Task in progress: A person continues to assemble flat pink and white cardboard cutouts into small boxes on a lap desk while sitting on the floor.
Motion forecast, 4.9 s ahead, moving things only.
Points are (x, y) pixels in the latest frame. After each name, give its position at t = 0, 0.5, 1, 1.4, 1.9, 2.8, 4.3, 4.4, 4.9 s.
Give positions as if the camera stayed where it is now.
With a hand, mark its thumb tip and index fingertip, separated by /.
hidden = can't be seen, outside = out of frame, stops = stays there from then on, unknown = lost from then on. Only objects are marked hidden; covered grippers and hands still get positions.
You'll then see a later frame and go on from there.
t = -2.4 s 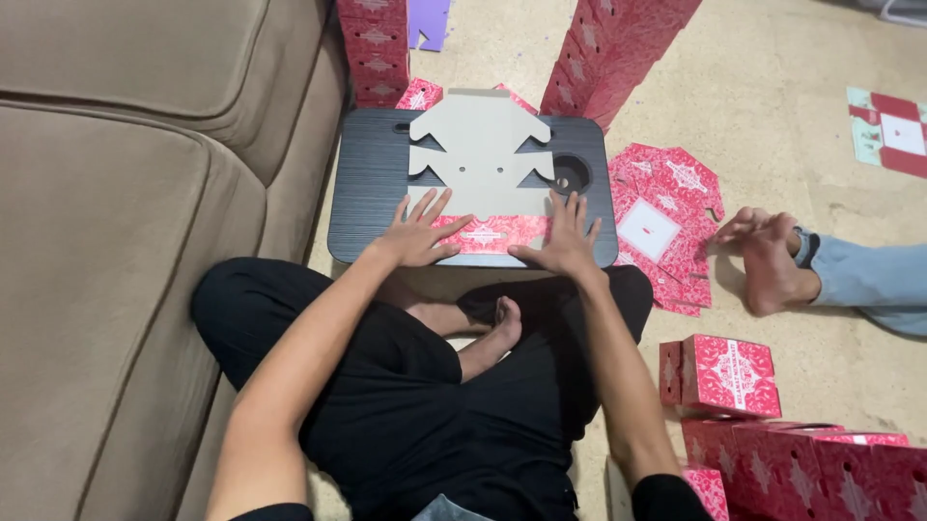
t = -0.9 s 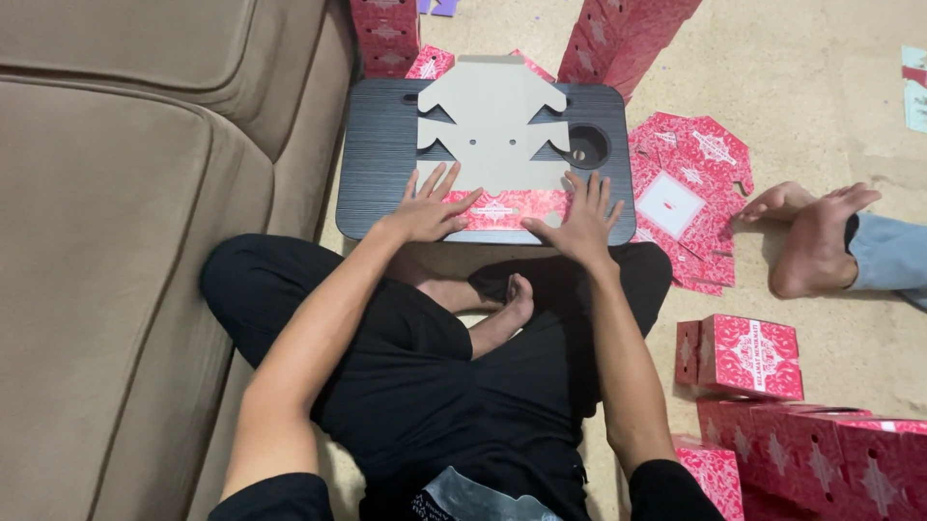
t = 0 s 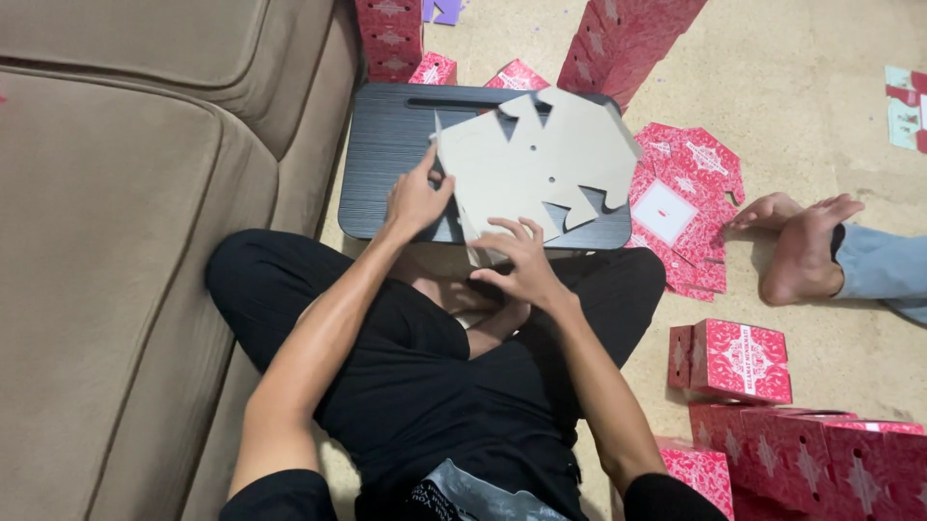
pink and white cardboard box cutout: (524, 171) (549, 187) (552, 189) (553, 198) (551, 192) (556, 195) stops
left hand: (454, 180)/(437, 144) (467, 267)/(490, 187) (465, 217)/(475, 186) (463, 198)/(457, 165) (460, 215)/(457, 194) (452, 211)/(452, 202) stops
right hand: (468, 275)/(471, 246) (462, 229)/(470, 201) (481, 214)/(478, 191) (470, 227)/(474, 202) (472, 218)/(479, 206) (459, 213)/(479, 171) (463, 218)/(476, 183) stops

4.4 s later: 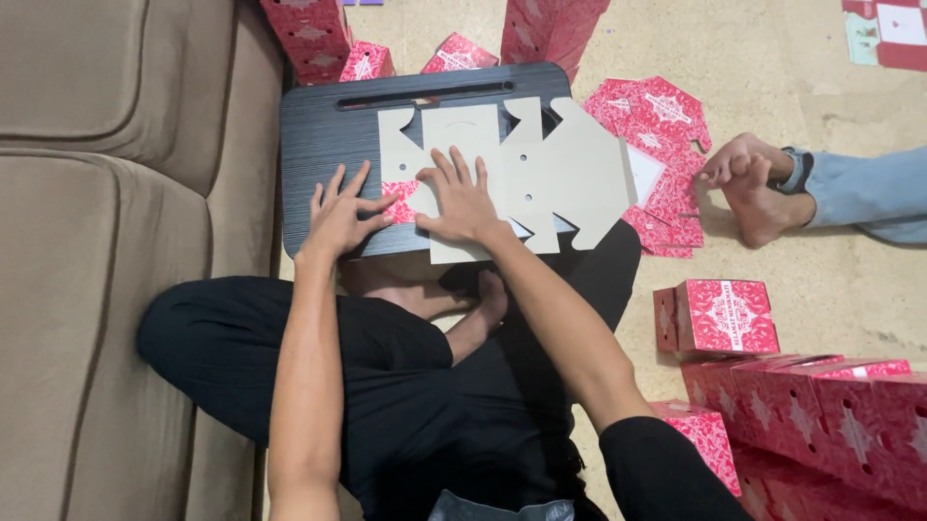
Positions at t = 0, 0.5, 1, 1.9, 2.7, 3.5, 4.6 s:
left hand: (394, 221)/(398, 202) (399, 215)/(395, 200) (386, 225)/(356, 150) (415, 140)/(418, 108) (404, 177)/(402, 160) (400, 174)/(396, 156) (396, 178)/(392, 159)
right hand: (412, 218)/(417, 178) (410, 220)/(419, 179) (430, 198)/(435, 151) (402, 234)/(425, 166) (402, 216)/(406, 174) (404, 198)/(408, 168) (416, 184)/(412, 164)

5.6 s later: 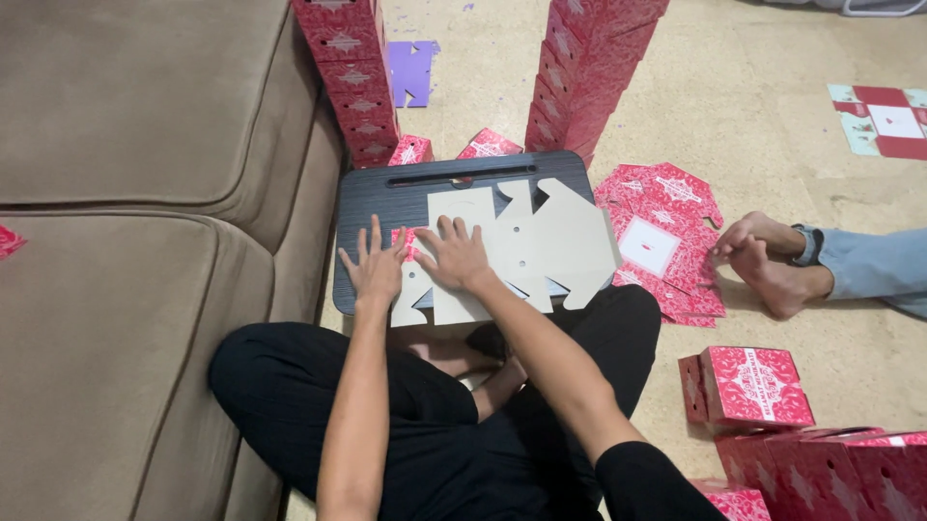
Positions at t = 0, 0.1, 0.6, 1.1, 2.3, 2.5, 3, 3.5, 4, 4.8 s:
left hand: (402, 246)/(405, 230) (401, 245)/(401, 231) (407, 249)/(400, 229) (408, 249)/(398, 229) (407, 232)/(402, 252) (412, 222)/(404, 228) (411, 273)/(409, 247) (439, 335)/(461, 301) (438, 272)/(449, 260) (453, 257)/(436, 234)
right hand: (415, 252)/(417, 233) (416, 251)/(417, 233) (428, 244)/(419, 229) (430, 240)/(420, 226) (496, 332)/(506, 301) (502, 348)/(505, 305) (518, 330)/(511, 313) (525, 328)/(516, 312) (524, 285)/(521, 274) (513, 251)/(522, 244)

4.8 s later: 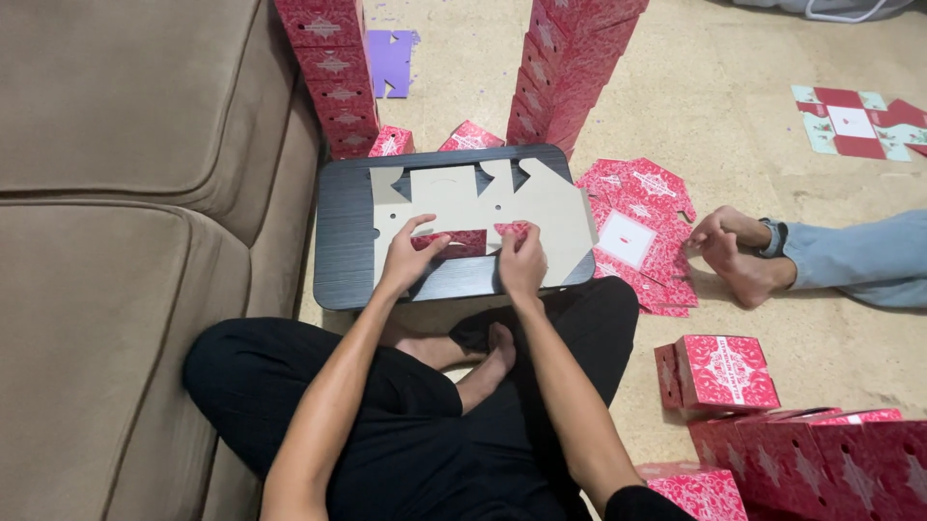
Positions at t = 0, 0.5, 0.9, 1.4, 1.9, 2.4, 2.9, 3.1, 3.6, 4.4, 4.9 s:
pink and white cardboard box cutout: (481, 224) (477, 221) (476, 222) (476, 222) (475, 220) (473, 217) (468, 212) stops
left hand: (452, 237)/(434, 215) (450, 235)/(429, 217) (448, 236)/(428, 216) (450, 240)/(426, 216) (450, 245)/(429, 215) (450, 244)/(429, 218) (450, 244)/(430, 224) (449, 244)/(426, 220) (447, 245)/(421, 215) (447, 252)/(420, 216) (451, 236)/(440, 245)
right hand: (510, 232)/(517, 225) (503, 236)/(511, 224) (514, 233)/(508, 219) (515, 241)/(507, 218) (490, 242)/(478, 213) (481, 241)/(466, 222) (476, 241)/(463, 227) (467, 240)/(458, 224) (466, 243)/(451, 229) (460, 252)/(445, 228) (460, 248)/(458, 226)

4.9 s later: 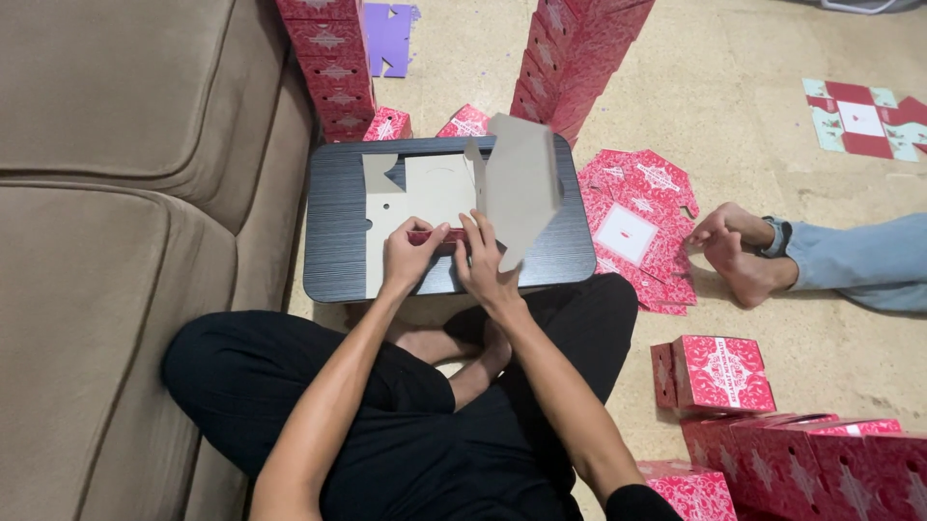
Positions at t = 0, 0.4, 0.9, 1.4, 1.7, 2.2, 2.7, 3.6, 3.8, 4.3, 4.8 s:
pink and white cardboard box cutout: (468, 201) (481, 192) (482, 178) (481, 183) (477, 186) (471, 187) (465, 190) (474, 192) (479, 192) (472, 196) (451, 205)
left hand: (450, 226)/(438, 234) (382, 185)/(395, 191) (392, 201)/(384, 179) (403, 193)/(390, 180) (412, 206)/(405, 187) (424, 206)/(405, 196) (415, 200)/(395, 197) (459, 229)/(458, 220) (458, 236)/(452, 233) (471, 248)/(460, 249) (491, 229)/(492, 233)
right hand: (459, 239)/(458, 215) (484, 215)/(478, 204) (503, 190)/(483, 175) (492, 193)/(494, 178) (475, 205)/(477, 189) (477, 206)/(470, 194) (484, 213)/(465, 197) (486, 230)/(466, 221) (486, 234)/(468, 231) (487, 233)/(486, 207) (512, 207)/(517, 181)

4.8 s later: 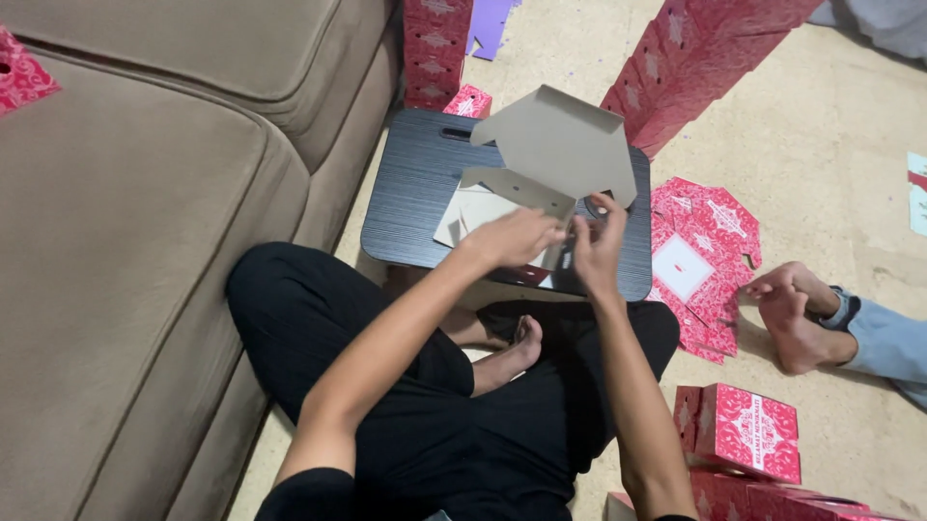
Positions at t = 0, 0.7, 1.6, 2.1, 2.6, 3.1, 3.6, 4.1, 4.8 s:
pink and white cardboard box cutout: (524, 200) (508, 192) (506, 189) (498, 186) (492, 189) (486, 188) (485, 189) (484, 188) (481, 195)
left hand: (560, 233)/(557, 237) (477, 213)/(482, 212) (469, 232)/(490, 230) (510, 241)/(501, 230) (507, 229)/(504, 225) (511, 223)/(506, 223) (517, 225)/(511, 228) (517, 229)/(516, 230) (529, 242)/(527, 245)
right hand: (585, 215)/(598, 191) (547, 252)/(559, 225) (524, 276)/(527, 230) (564, 249)/(539, 227) (555, 261)/(550, 226) (551, 229)/(574, 204) (542, 233)/(536, 204) (546, 237)/(524, 215) (534, 240)/(526, 235)

